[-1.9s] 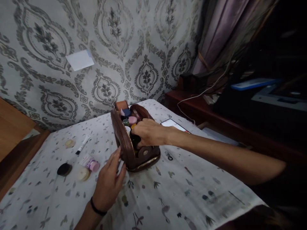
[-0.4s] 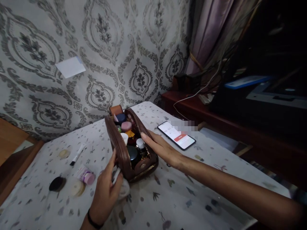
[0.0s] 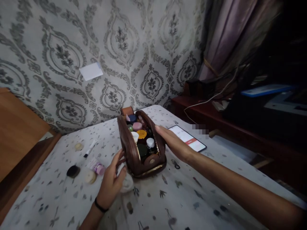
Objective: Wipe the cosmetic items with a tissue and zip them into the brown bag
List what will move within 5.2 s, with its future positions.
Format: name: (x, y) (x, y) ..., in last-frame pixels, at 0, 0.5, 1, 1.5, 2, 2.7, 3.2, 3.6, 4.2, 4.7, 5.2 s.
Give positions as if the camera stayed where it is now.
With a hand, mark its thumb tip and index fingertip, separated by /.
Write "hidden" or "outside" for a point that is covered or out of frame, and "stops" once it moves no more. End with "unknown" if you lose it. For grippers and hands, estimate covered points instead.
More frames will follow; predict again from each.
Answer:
white tube with black cap: (90, 148) (90, 148) (90, 148) (92, 157) (95, 171) (102, 184) (102, 184) (98, 183) (85, 180) (81, 180) (82, 181)
white tissue: (126, 182) (84, 169) (81, 175) (78, 183) (75, 193) (92, 204) (94, 205) (92, 197) (88, 199) (88, 191) (85, 191)
left hand: (125, 165)/(123, 148) (82, 158)/(85, 154) (89, 154)/(90, 152) (89, 152)/(87, 151) (82, 179)/(84, 180) (97, 191)/(102, 192) (98, 200)/(106, 192) (94, 186)/(99, 186) (89, 188)/(93, 178) (83, 182)/(87, 167) (80, 181)/(86, 167)
right hand: (155, 125)/(147, 125) (118, 200)/(132, 213) (99, 199)/(107, 204) (99, 202)/(108, 206) (100, 181)/(101, 180) (97, 189)/(103, 188) (99, 183)/(104, 186) (95, 194)/(100, 185) (89, 213)/(97, 184) (94, 192)/(97, 182) (92, 203)/(105, 187)

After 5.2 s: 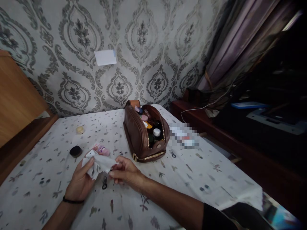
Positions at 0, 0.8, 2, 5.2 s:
white tube with black cap: (96, 157) (103, 170) (110, 164) (102, 163)
white tissue: (99, 165) (96, 162) (106, 170) (111, 170)
left hand: (98, 156)/(97, 146) (96, 155)/(95, 149) (109, 164)/(108, 180) (104, 170)/(104, 165)
right hand: (109, 174)/(114, 166) (105, 181)/(112, 176) (116, 158)/(115, 158) unknown

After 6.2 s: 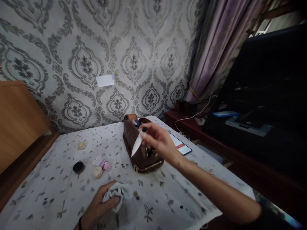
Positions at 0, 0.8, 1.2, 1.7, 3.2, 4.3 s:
white tube with black cap: (138, 143) (140, 123) (142, 123) (146, 128) stops
white tissue: (118, 193) (116, 196) (115, 199) (115, 202) (105, 172) (76, 154)
left hand: (120, 195)/(121, 192) (116, 197)/(114, 184) (116, 201)/(116, 186) (116, 203)/(117, 188) (103, 174)/(110, 161) (78, 152)/(78, 145)
right hand: (141, 133)/(141, 130) (146, 124)/(145, 125) (144, 125)/(144, 125) (146, 120)/(147, 122) (113, 173)/(116, 179) (114, 172)/(116, 178)

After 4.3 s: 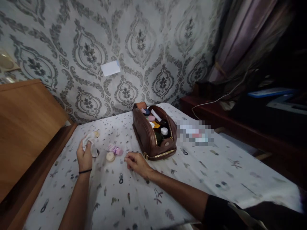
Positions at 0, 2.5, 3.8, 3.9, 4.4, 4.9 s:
white tissue: (90, 143) (117, 156) (119, 165) (119, 166) (121, 174) (121, 169)
small round black jar: (95, 153) (121, 166) (127, 159) (127, 160) (126, 161) (127, 158)
left hand: (91, 141)/(91, 136) (123, 159)/(119, 152) unknown
right hand: (125, 160)/(127, 165) (124, 179)/(125, 162) (123, 167)/(122, 152) (123, 168)/(122, 153) (121, 169)/(124, 155) (123, 164)/(124, 150)

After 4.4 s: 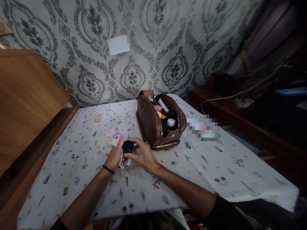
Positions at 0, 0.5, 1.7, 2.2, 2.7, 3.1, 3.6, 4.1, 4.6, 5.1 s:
white tissue: (122, 158) (122, 154) (121, 151) stops
left hand: (124, 137)/(126, 152) (120, 135)/(130, 142) (125, 138)/(127, 140) unknown

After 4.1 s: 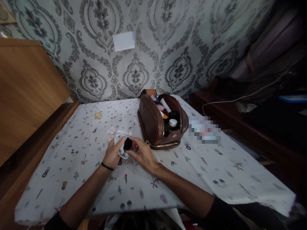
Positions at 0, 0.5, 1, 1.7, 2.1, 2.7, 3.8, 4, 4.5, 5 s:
left hand: (127, 137)/(126, 135) (127, 137)/(127, 137) (127, 137)/(127, 136) (125, 136)/(125, 135) (127, 135)/(127, 134) (131, 140)/(130, 137) (132, 141)/(130, 137) (134, 143)/(131, 136) (127, 136)/(127, 136) (131, 141)/(128, 138)

